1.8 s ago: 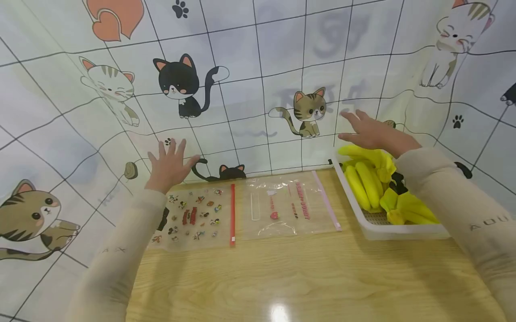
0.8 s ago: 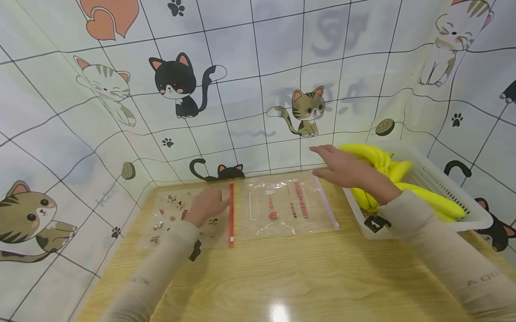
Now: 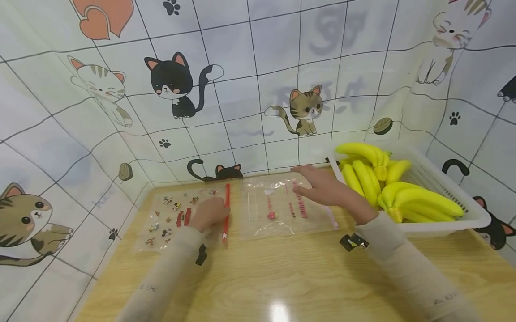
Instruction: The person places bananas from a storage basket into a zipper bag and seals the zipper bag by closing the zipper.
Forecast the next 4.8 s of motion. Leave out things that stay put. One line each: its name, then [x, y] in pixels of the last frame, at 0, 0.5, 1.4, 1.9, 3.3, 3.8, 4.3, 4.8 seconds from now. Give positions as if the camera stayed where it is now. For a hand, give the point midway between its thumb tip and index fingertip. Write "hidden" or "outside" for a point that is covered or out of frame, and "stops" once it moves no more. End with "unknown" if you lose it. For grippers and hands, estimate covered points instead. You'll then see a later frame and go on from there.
clear printed bag with red zipper: [184, 217] [187, 214] [223, 213] [235, 214] [261, 199] [261, 192] [264, 185] [261, 184]
left hand: [227, 212] [226, 201] [261, 201] [270, 201] [238, 191] [252, 181] [251, 176] [251, 174]
right hand: [297, 179] [290, 184] [275, 196] [275, 203] [301, 183] [300, 177] [309, 166] [306, 166]

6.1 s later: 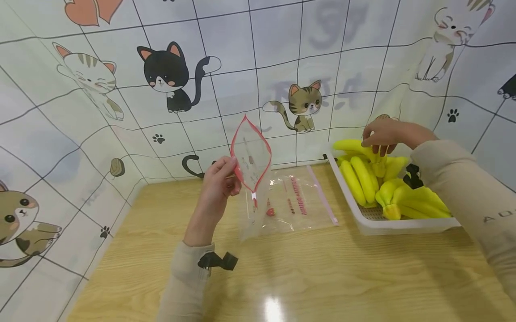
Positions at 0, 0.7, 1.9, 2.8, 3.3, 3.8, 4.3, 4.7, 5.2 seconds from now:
clear printed bag with red zipper: [252, 177] [255, 179] [257, 179] [255, 180] [254, 180] [256, 180] [256, 180] [257, 182] [258, 196]
bunch of three yellow bananas: [359, 180] [360, 182] [356, 167] [357, 162] [357, 159] [358, 136] [324, 101] [291, 97] [274, 153]
right hand: [366, 144] [363, 168] [365, 145] unknown

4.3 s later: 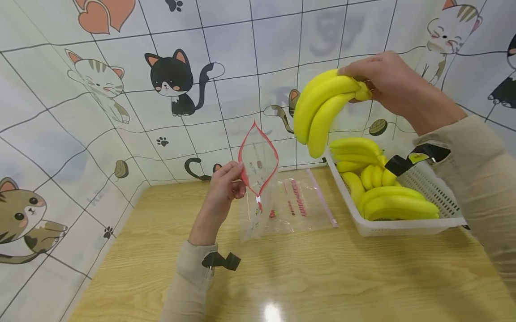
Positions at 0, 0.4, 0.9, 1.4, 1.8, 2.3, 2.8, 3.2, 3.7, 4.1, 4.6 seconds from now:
clear printed bag with red zipper: [258, 181] [259, 182] [260, 196] [260, 197] [258, 201] [253, 202] [256, 202] [257, 202] [254, 206] [252, 207] [259, 206]
bunch of three yellow bananas: [322, 106] [292, 101] [274, 153] [271, 166] [269, 155] [271, 163] [271, 170] [271, 174] [266, 180] [261, 186] [257, 218]
right hand: [341, 78] [316, 72] [281, 111] [276, 138] [279, 138] [282, 141] [278, 158] [273, 165] [267, 174] [261, 174] [273, 160]

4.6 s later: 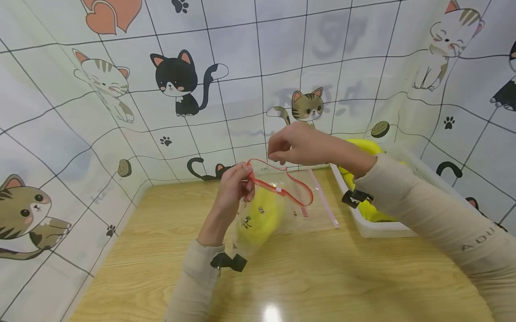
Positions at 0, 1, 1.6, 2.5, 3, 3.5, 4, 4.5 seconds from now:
bunch of long yellow bananas: [374, 212] [374, 212] [374, 212] [391, 210] [385, 199] [380, 190] [367, 164] [333, 138]
left hand: [253, 174] [244, 169] stops
right hand: [276, 161] [351, 188] [370, 211] [376, 206] unknown

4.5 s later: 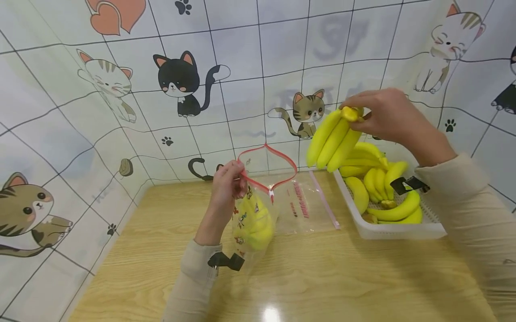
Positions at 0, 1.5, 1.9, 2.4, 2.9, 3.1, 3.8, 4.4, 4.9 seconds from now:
bunch of three yellow bananas: [257, 222] [256, 223] [257, 224] [258, 225] [257, 227] [256, 228] [256, 231] stops
bunch of long yellow bananas: [334, 139] [284, 145] [281, 154] [279, 156] [278, 161] [277, 163] [274, 174] [274, 179] [265, 197]
right hand: [350, 116] [310, 136] [304, 146] [300, 148] [300, 150] [298, 152] [294, 158] stops

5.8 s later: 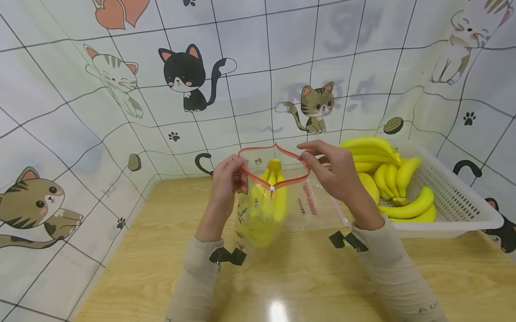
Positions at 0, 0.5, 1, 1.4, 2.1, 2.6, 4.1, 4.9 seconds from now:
single yellow banana: [369, 187] [369, 187] [369, 187] [369, 187] [369, 187] [379, 198] [397, 142] [376, 102]
right hand: [304, 152] [308, 152] [333, 144] [357, 157] [366, 197] [373, 206] [391, 138] [379, 100]

